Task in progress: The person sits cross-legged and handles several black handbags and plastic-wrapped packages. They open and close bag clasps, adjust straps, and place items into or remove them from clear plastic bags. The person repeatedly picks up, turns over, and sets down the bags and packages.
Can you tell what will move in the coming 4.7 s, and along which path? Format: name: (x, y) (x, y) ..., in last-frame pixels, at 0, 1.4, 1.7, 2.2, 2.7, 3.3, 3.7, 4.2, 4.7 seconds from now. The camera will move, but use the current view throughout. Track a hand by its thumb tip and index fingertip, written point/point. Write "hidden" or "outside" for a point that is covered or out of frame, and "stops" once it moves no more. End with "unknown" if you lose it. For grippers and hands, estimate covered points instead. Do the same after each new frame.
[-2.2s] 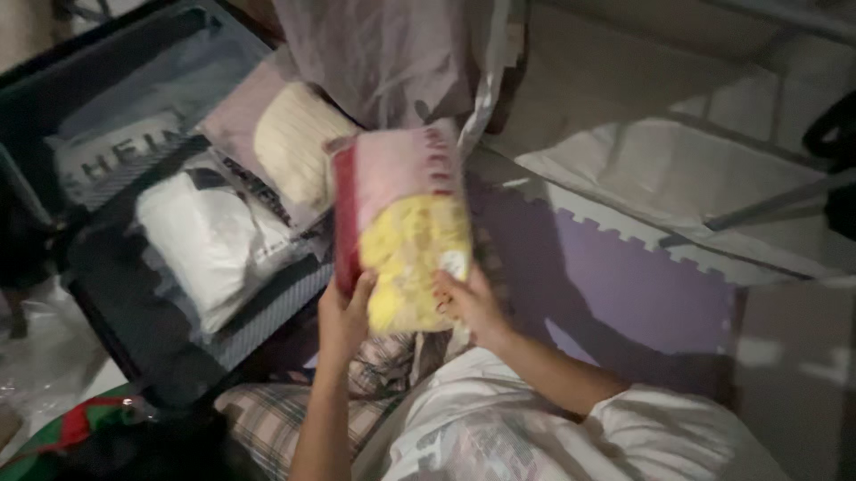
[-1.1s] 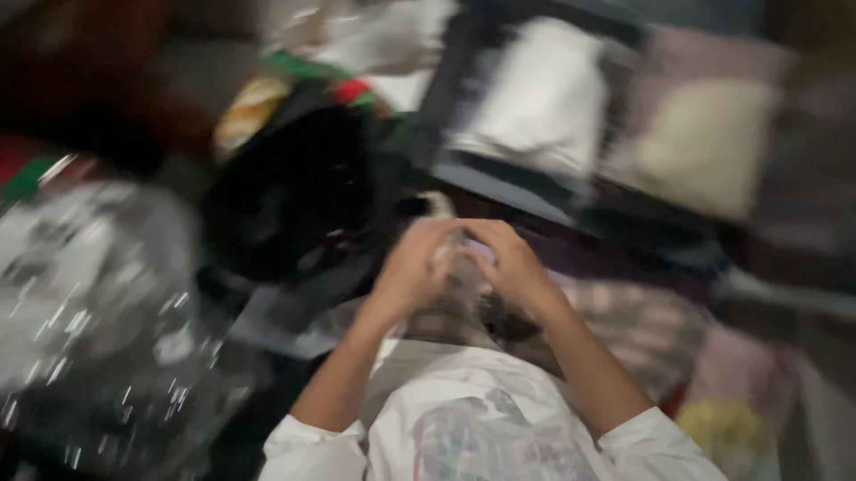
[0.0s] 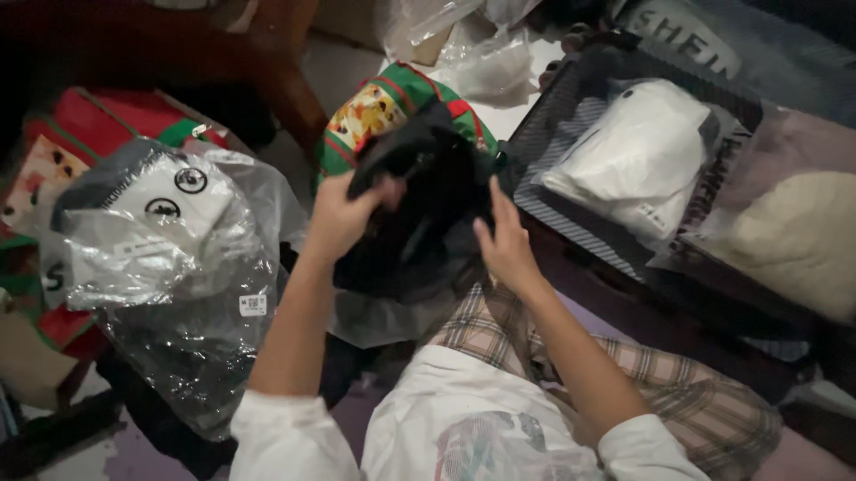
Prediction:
large soft black fabric bag: (408, 220) (398, 246) stops
black handbag with gold handle mounts: (421, 174) (473, 267) (488, 240) (641, 249) (661, 258) (604, 274) (622, 275) (610, 270) (562, 252)
left hand: (381, 178)/(386, 190) (456, 376)/(464, 358) (461, 311)/(453, 318) (562, 179)/(564, 183) (544, 159)/(559, 182) (655, 417)/(650, 396) (641, 252)/(640, 240) (737, 422)/(727, 391) (691, 299)/(683, 279)
right hand: (475, 222)/(498, 178) (578, 163)/(578, 96) (578, 161)/(556, 140) (720, 284)/(719, 258) (740, 298)/(764, 269) (723, 290)/(699, 271) (610, 291)/(654, 260) (575, 293)/(582, 272) (589, 287)/(595, 273)

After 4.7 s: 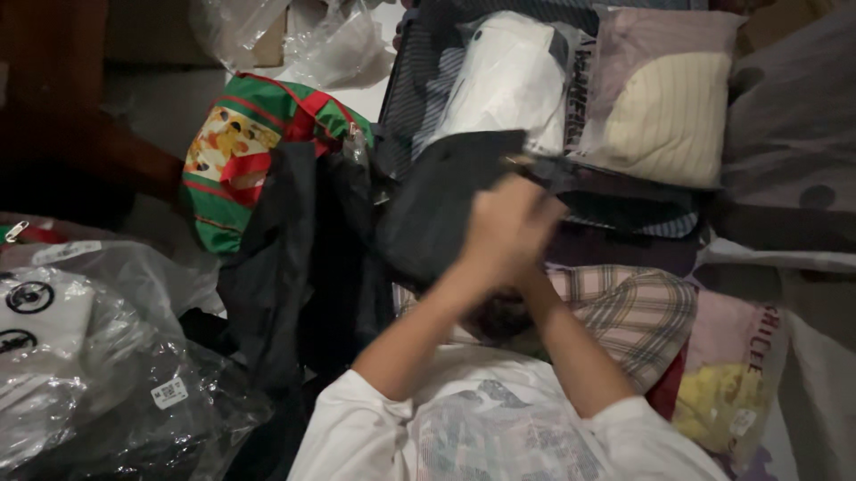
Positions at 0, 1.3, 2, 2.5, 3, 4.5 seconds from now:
black handbag with gold handle mounts: (448, 207) (473, 232) (511, 215) (482, 198) (491, 245) (553, 205)
left hand: (558, 209)/(547, 193) (431, 134)/(431, 132) (463, 190)/(461, 189) (431, 186)/(444, 184) (456, 203)/(484, 191) (456, 241)/(418, 158)
right hand: (491, 228)/(491, 213) (508, 258)/(503, 248) (562, 205)/(550, 206) (600, 205)/(566, 181) (548, 218)/(559, 193) (591, 251)/(584, 225)

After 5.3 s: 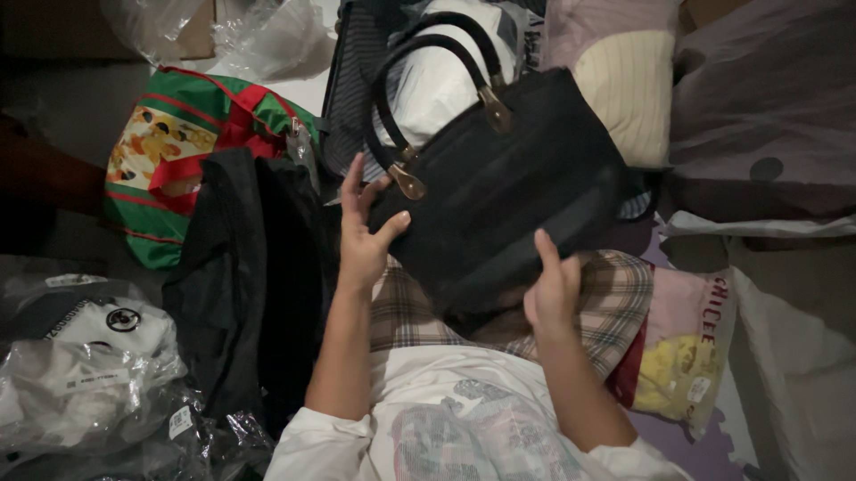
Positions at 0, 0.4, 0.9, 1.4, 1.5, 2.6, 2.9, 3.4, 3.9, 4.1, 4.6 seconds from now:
black handbag with gold handle mounts: (502, 194) (470, 179) (474, 209) (489, 204) (490, 202) (484, 204) (488, 201) (536, 198) (537, 214) (532, 216) (482, 186)
left hand: (409, 221)/(359, 161) (439, 226)/(417, 184) (488, 260)/(492, 226) (394, 221)/(371, 180) (394, 221)/(371, 179) (388, 216)/(355, 175) (399, 221)/(369, 177) (601, 267)/(634, 226) (486, 230)/(493, 206) (417, 212)/(471, 226) (363, 193)/(421, 183)
right hand: (539, 236)/(550, 211) (503, 215)/(543, 162) (556, 214)/(556, 204) (690, 207)/(668, 208) (692, 206)/(671, 208) (683, 207)/(664, 203) (682, 210)/(663, 204) (695, 219)/(657, 189) (634, 222)/(624, 221) (588, 303)/(585, 260) (560, 377)/(583, 349)

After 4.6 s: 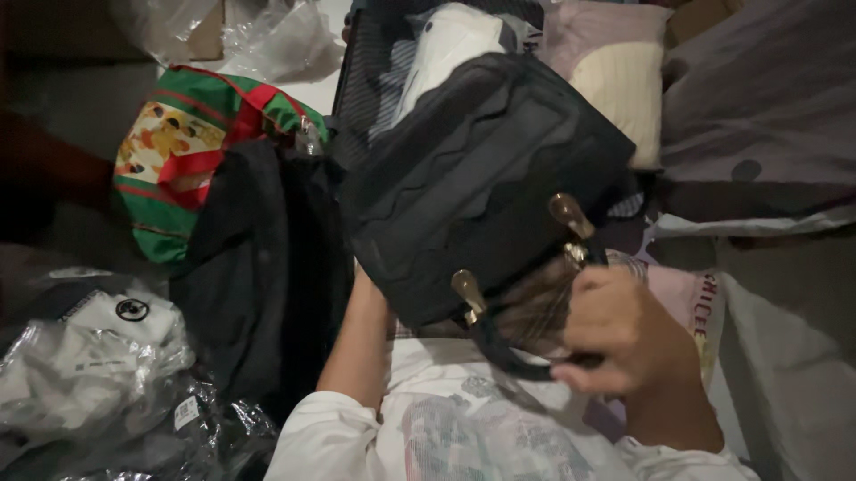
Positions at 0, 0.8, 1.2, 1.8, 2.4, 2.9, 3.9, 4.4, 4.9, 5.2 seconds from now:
large soft black fabric bag: (261, 267) (261, 267) (261, 267) (261, 267) (261, 267) (261, 267) (254, 323) (219, 302) (206, 304) (213, 298)
black handbag with gold handle mounts: (484, 187) (487, 188) (469, 213) (454, 192) (461, 126) (437, 122) stops
frosted plastic pouch: hidden hidden hidden hidden hidden hidden (105, 355) outside outside outside
left hand: (364, 192)/(421, 183) (358, 200)/(406, 181) (357, 199)/(395, 185) (393, 210)/(394, 193) (454, 198)/(445, 182) (268, 273)/(249, 246) (109, 319)/(92, 279) outside (263, 285)/(253, 271) (262, 276)/(248, 257)
right hand: (560, 378)/(584, 351) (596, 322)/(610, 304) (487, 282)/(474, 258) (430, 278)/(450, 199) (512, 196)/(496, 172) (357, 234)/(343, 199) (308, 258)/(284, 207) stops

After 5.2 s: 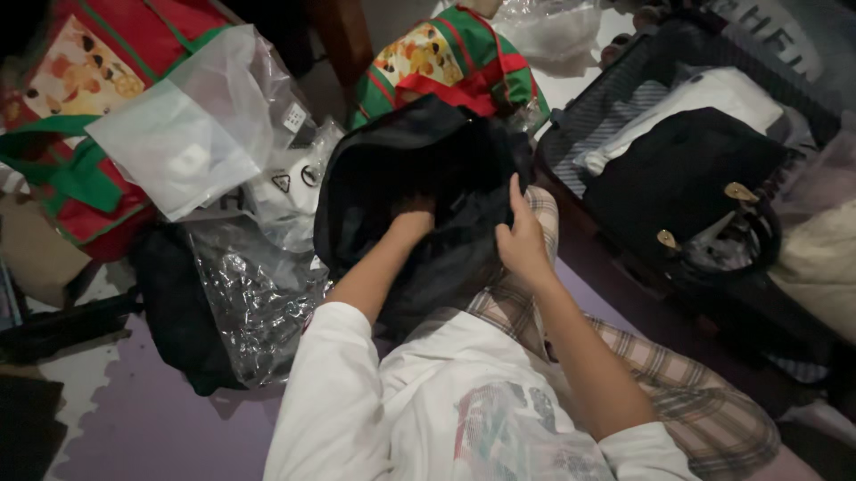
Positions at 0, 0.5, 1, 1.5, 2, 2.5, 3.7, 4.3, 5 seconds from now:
large soft black fabric bag: (421, 207) (432, 217) (423, 259) (459, 269) (536, 285) (434, 203) (526, 221) (586, 168) (599, 45)
black leather bag with gold zipper: hidden (462, 194) (485, 40) (678, 39) (558, 0) (637, 89) (714, 190) stops
black Prada bag with striped trim: hidden hidden (475, 125) (588, 128) (576, 129) outside (798, 274) (798, 274) (841, 284)
left hand: (430, 214)/(430, 192) (403, 209)/(429, 174) (438, 95)/(447, 76) outside outside outside (523, 220)/(552, 171) (486, 154)/(501, 138) (686, 300)/(697, 255)
right hand: (504, 229)/(518, 176) (507, 223)/(538, 173) (527, 228)/(543, 199) (521, 264)/(530, 238) (605, 286)/(628, 261) (465, 347)/(441, 324) (557, 297)/(570, 267) (590, 261)/(637, 230) (717, 310)/(763, 296)

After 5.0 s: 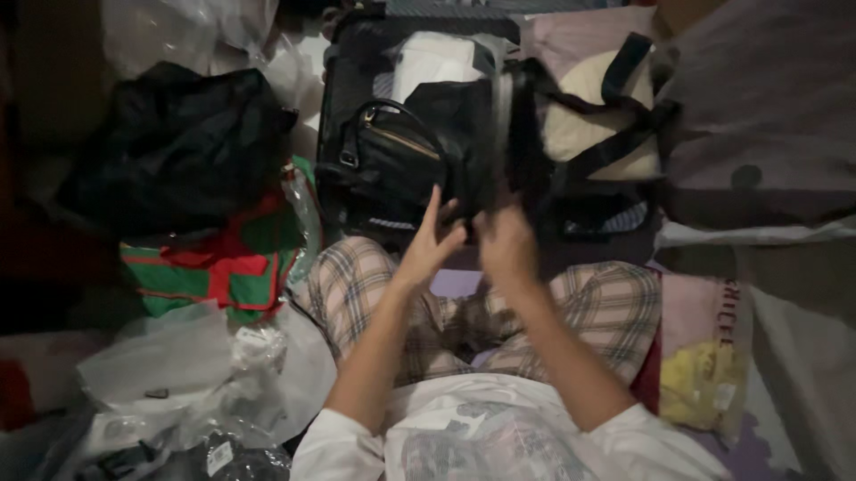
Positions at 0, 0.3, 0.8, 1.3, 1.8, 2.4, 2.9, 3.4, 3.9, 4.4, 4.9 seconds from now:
black Prada bag with striped trim: (515, 147) (438, 209) (464, 242) (489, 237) (478, 267) (480, 274) (454, 254) (465, 250) (465, 257) (469, 260) (495, 221)
left hand: (461, 230)/(443, 192) (407, 231)/(429, 224) (431, 264)/(422, 229) (444, 273)/(446, 253) (452, 264)/(426, 235) (446, 269)/(434, 253) (401, 229)/(410, 226) (423, 245)/(404, 224) (392, 258)/(405, 212) (425, 279)/(436, 232) (479, 325)/(490, 296)
right hand: (482, 220)/(496, 187) (479, 245)/(505, 198) (493, 232)/(494, 202) (484, 238)/(539, 182) (522, 230)/(520, 184) (529, 231)/(531, 178) (474, 282)/(520, 195) (504, 255)/(519, 190) (515, 246)/(497, 218) (499, 263)/(492, 205) (545, 248)/(572, 167)

